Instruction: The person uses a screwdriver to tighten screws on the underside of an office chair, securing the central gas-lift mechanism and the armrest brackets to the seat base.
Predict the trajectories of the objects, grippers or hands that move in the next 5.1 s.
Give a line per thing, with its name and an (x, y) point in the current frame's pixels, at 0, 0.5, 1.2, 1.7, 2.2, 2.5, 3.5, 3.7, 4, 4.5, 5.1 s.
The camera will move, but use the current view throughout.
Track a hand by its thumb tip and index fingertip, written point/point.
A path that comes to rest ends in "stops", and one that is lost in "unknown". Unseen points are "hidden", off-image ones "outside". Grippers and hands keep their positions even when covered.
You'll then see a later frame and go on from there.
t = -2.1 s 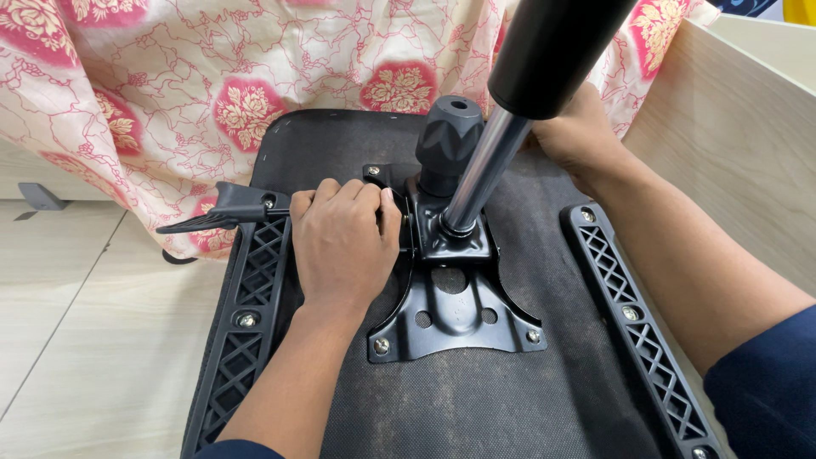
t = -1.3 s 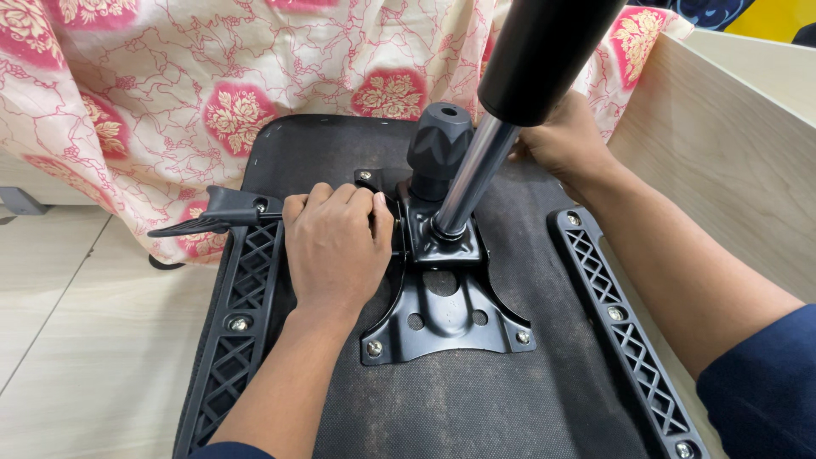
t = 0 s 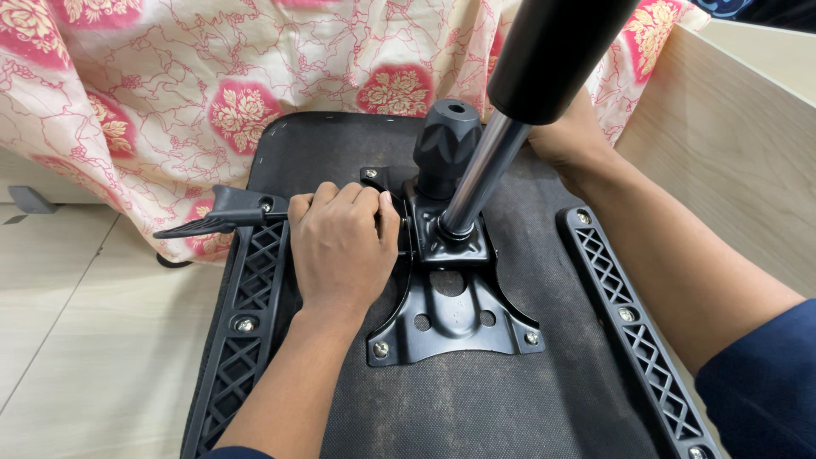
right hand: (501, 101)/(501, 95) (504, 107)/(501, 105) (512, 99)/(505, 109) (503, 112)/(507, 110) (502, 116)/(508, 110) (511, 98)/(507, 98) (509, 99)/(510, 102) (507, 94)/(503, 101) (501, 103)/(504, 106) (489, 115)/(499, 103) (492, 105)/(494, 109)

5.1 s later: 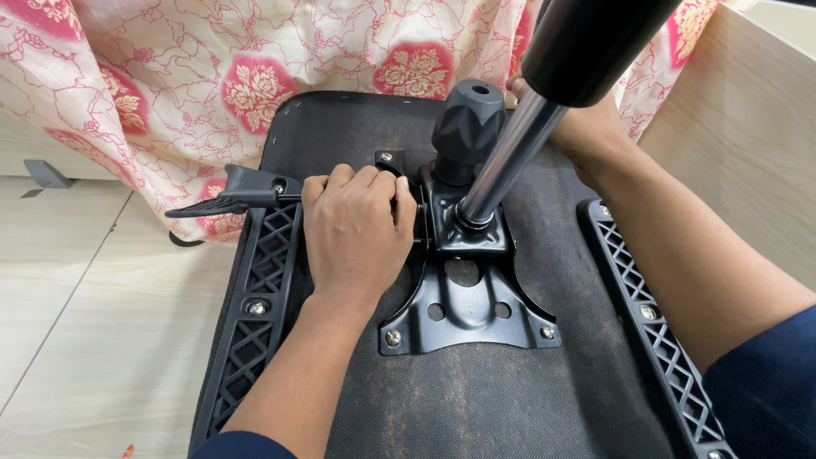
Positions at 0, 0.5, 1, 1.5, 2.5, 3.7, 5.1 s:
right hand: (516, 85)/(518, 91) (524, 86)/(525, 74) (508, 100)/(519, 86) (533, 77)/(529, 79) (532, 78)/(529, 77) (520, 93)/(525, 87) (526, 85)/(525, 80)

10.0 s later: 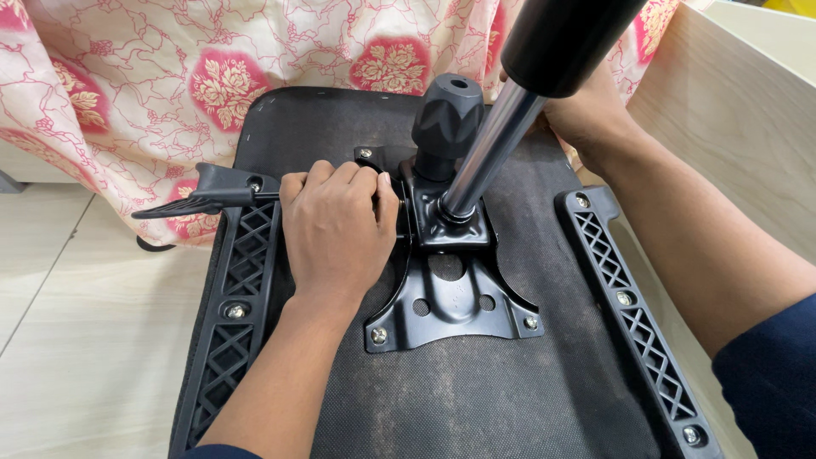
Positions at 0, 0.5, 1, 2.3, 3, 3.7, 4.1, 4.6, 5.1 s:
right hand: (517, 77)/(515, 70) (487, 103)/(505, 84) (513, 78)/(513, 75) (503, 80)/(500, 73) (507, 84)/(507, 74) (510, 90)/(514, 79) (514, 82)/(518, 74) (522, 95)/(519, 84) (515, 83)/(514, 80)

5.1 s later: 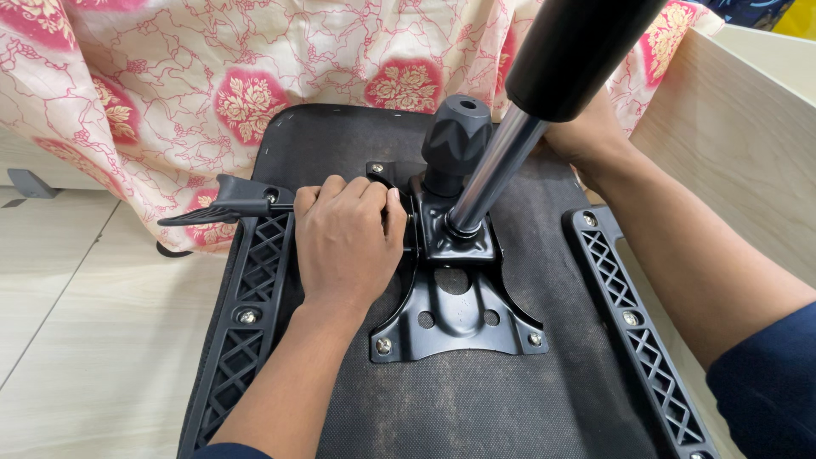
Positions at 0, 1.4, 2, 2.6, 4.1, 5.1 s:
black-handled screwdriver: hidden hidden (522, 40) (511, 54) hidden hidden
right hand: (524, 102)/(523, 99) (520, 89)/(520, 79) (501, 105)/(505, 100) (502, 102)/(504, 100) (530, 105)/(522, 103) (495, 122)/(499, 115)

